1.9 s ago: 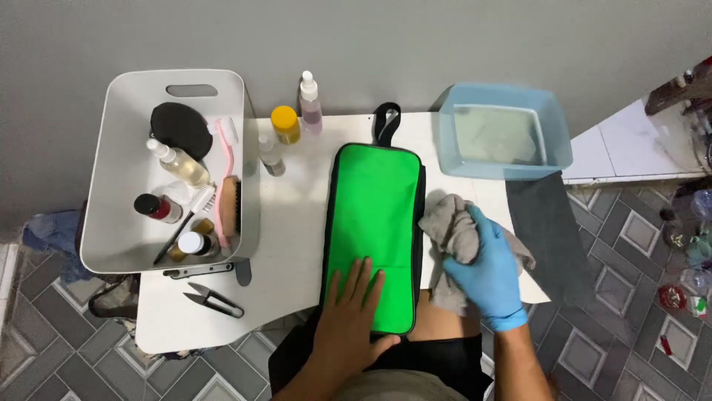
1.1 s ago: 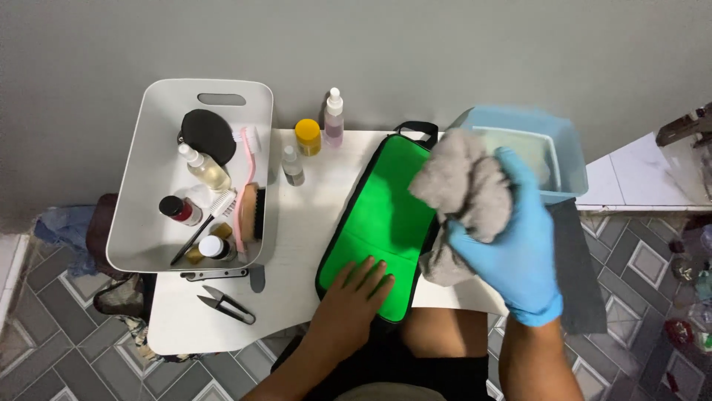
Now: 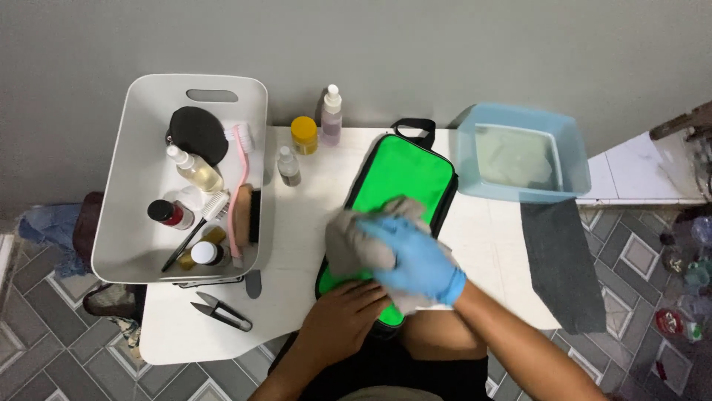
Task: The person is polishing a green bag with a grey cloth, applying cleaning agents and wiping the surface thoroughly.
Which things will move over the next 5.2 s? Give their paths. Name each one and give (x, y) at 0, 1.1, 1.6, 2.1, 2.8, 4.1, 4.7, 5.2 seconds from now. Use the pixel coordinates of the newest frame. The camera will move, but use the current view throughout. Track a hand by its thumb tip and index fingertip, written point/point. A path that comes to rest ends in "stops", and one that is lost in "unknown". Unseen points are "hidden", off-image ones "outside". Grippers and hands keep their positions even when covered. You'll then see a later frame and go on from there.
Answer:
light grey towel cloth: (378, 247) (449, 243) (433, 251) (403, 219) (398, 182) (391, 219) (420, 305) (494, 265)
left hand: (377, 315)/(392, 301) (398, 341)/(349, 269) (394, 336)/(334, 263) (395, 331)/(332, 259) (399, 328)/(342, 265) (395, 327)/(331, 268) (386, 322)/(318, 262) (381, 340)/(408, 287)
right hand: (383, 272)/(356, 223) (441, 258)/(462, 209) (413, 272)/(413, 227) (387, 230)/(383, 187) (386, 190)/(388, 148) (388, 229)/(371, 194) (414, 325)/(388, 276) (506, 276)/(515, 242)

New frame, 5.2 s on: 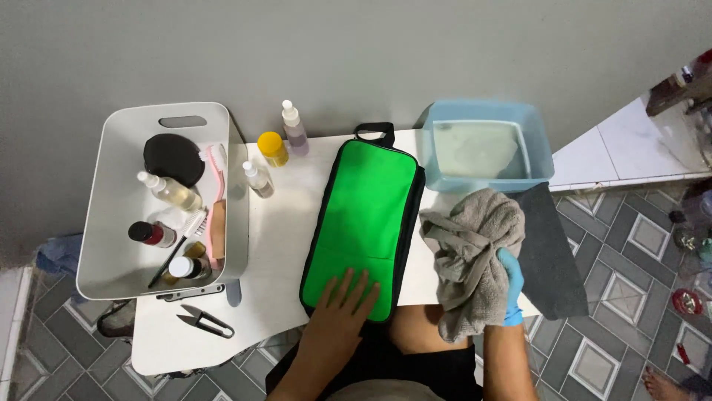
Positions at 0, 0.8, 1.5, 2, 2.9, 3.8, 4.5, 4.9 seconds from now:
green bag with black trim: (362, 229) (333, 235) (324, 231) (326, 227) (338, 237) (342, 234) (361, 232) (354, 235)
light grey towel cloth: (473, 258) (476, 258) (352, 190) (334, 236) (440, 261) (464, 255) stops
left hand: (362, 341)/(379, 287) (321, 307)/(244, 293) (302, 292)/(282, 250) (313, 299)/(259, 249) (323, 282)/(276, 249) (305, 185)/(307, 177) (320, 192)/(320, 173) (321, 196)/(324, 173)
right hand: (479, 268)/(488, 234) (489, 259)/(503, 224) (344, 192)/(340, 156) (337, 244)/(321, 231) (423, 260)/(430, 213) (375, 196)/(388, 187) (397, 187)/(403, 186) (399, 189)/(407, 180)

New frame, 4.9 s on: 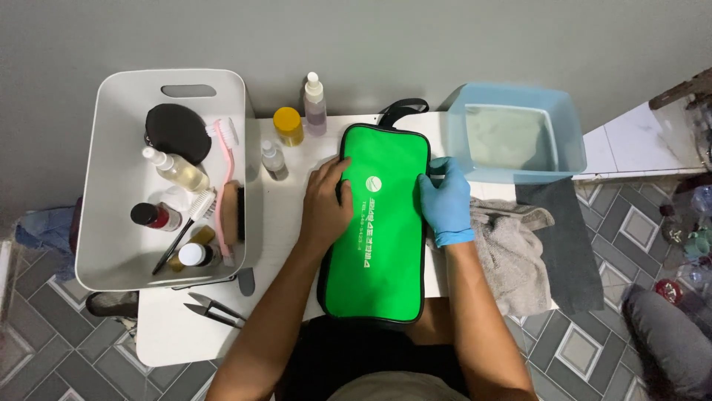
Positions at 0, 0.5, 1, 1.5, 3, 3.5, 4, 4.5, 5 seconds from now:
left hand: (345, 181)/(350, 156) (365, 195)/(356, 158) (366, 194)/(357, 158) (379, 166)/(384, 135) (373, 157)/(374, 127) (374, 156)/(372, 128) (375, 157)/(373, 128) (375, 157)/(374, 134) (374, 156)/(376, 140)
right hand: (423, 176)/(432, 167) (424, 181)/(428, 165) (381, 184)/(405, 153) (388, 186)/(396, 148) (403, 274)/(403, 256) (409, 302)/(403, 283) (372, 325)/(369, 280) (368, 313)/(355, 306) (362, 321)/(354, 319)

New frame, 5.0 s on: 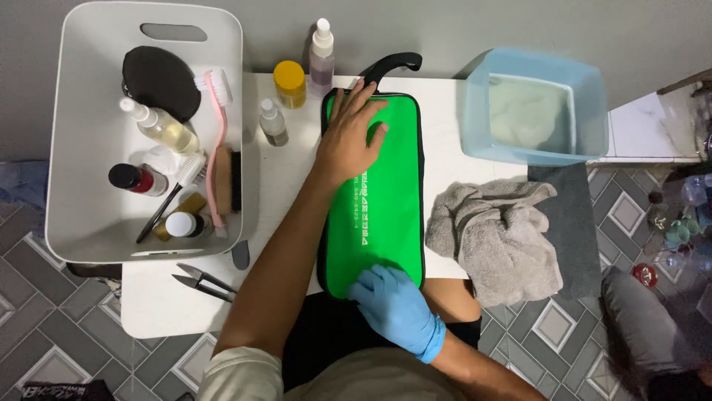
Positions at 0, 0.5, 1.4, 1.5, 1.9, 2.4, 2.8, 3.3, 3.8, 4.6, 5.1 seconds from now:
light grey towel cloth: (497, 237) (497, 237) (497, 237) (497, 237) (497, 237) (497, 237) (497, 237) (497, 237) (497, 237) (497, 237) (477, 232)
left hand: (384, 124)/(387, 105) (385, 122)/(388, 105) (374, 119)/(383, 109) (373, 138)/(383, 123) (374, 141)/(385, 122) (367, 130)/(381, 108) (365, 117)/(379, 99) (370, 125)/(380, 108) (370, 132)/(381, 113) (394, 144)/(400, 115) (362, 134)/(380, 95)
right hand: (361, 299)/(353, 297) (369, 302)/(348, 295) (349, 301)/(342, 295) (345, 312)/(340, 300) (347, 281)/(346, 227) (339, 291)/(340, 235) (383, 296)/(353, 251) (366, 322)/(346, 270) (365, 233)/(379, 189) (391, 258)/(390, 214) (464, 259)/(491, 200)

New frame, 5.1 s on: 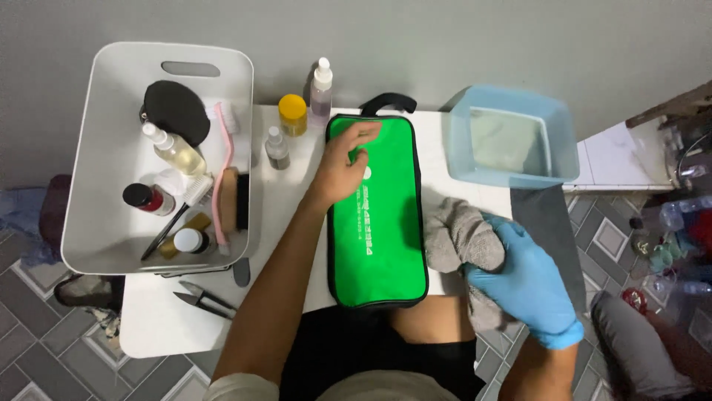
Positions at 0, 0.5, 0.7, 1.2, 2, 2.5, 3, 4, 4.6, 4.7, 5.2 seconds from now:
light grey towel cloth: (469, 247) (402, 167) (394, 191) (400, 221) (399, 279) (394, 175) (388, 257) (395, 258) (391, 190) (388, 184) (386, 232)
left hand: (362, 156)/(379, 122) (348, 123)/(353, 103) (365, 129)/(371, 114) (364, 126)/(373, 114) (379, 143)/(381, 129) (359, 131)/(379, 127) (364, 132)/(384, 129) (366, 148)/(377, 133) (366, 161)/(366, 122) (363, 161)/(366, 122) (357, 149)/(365, 118)
right hand: (458, 270)/(481, 216) (365, 192)/(369, 137) (374, 220)/(365, 179) (408, 247)/(384, 190) (414, 318)/(383, 268) (373, 210)/(376, 165) (400, 279)/(385, 241) (385, 313)/(374, 245) (382, 220)/(388, 141) (377, 213)/(381, 139) (431, 268)/(398, 210)

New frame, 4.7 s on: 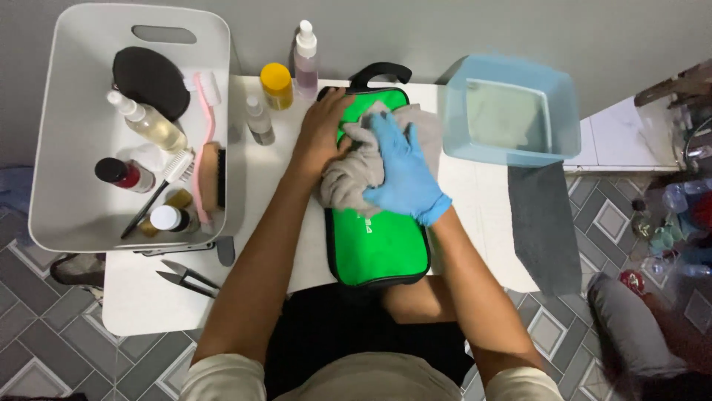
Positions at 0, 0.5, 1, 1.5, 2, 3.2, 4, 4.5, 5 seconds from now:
green bag with black trim: (373, 186) (369, 186) (372, 190) (371, 189) (373, 192) (372, 195) (372, 197) (377, 196) (389, 190)
light grey towel cloth: (373, 159) (368, 210) (379, 147) (383, 238) (384, 141) (377, 230) (378, 184) (379, 244) (384, 190)
left hand: (350, 137)/(353, 95) (342, 123)/(350, 89) (329, 130)/(352, 90) (329, 128)/(351, 89) (327, 127)/(346, 86) (330, 129)/(348, 83) (328, 124)/(344, 86) stops
right hand: (362, 191)/(366, 112) (415, 246)/(381, 186) (360, 155)/(373, 98) (372, 248)/(340, 218) (361, 150)/(358, 112) (357, 227)/(339, 215) (367, 180)/(349, 160) (359, 249)/(340, 229) (369, 188)/(353, 167)

